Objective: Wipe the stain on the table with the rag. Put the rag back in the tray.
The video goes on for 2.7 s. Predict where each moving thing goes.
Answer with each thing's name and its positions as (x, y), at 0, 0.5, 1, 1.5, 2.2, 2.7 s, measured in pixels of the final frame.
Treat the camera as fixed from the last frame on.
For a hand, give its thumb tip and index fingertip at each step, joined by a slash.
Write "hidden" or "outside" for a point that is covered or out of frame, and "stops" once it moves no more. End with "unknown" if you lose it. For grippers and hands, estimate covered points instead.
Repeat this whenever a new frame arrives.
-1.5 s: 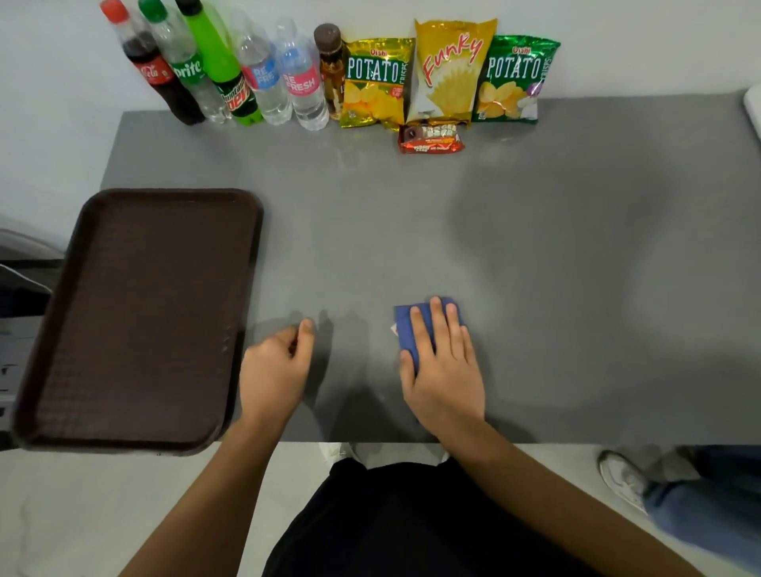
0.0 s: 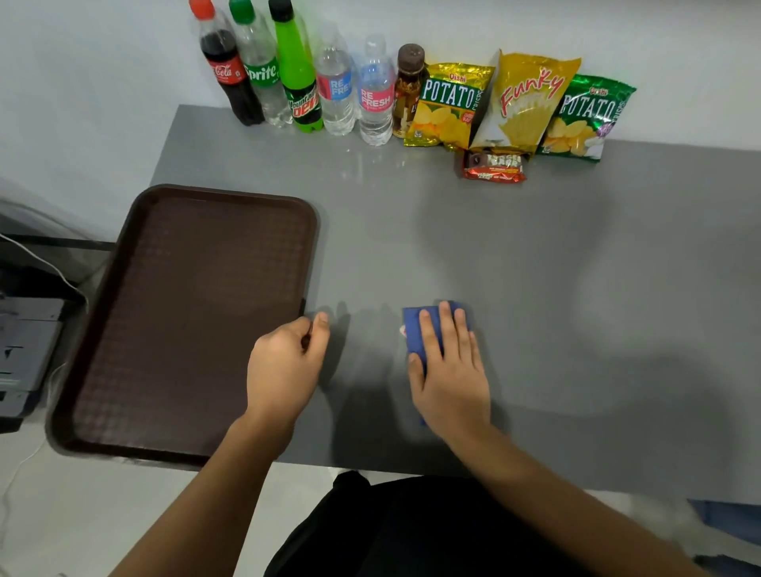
blue rag: (436, 345) (392, 334) (395, 335) (314, 333) (198, 427) (199, 421)
left hand: (320, 316)/(305, 360) (304, 331)/(284, 369) (309, 361)/(289, 389) (296, 362)/(285, 325) (171, 409)/(169, 404) (161, 405)/(162, 369)
right hand: (421, 353)/(435, 315) (393, 313)/(398, 288) (393, 307)/(400, 289) (329, 324)/(335, 311) (224, 427)/(264, 410) (221, 435)/(244, 401)

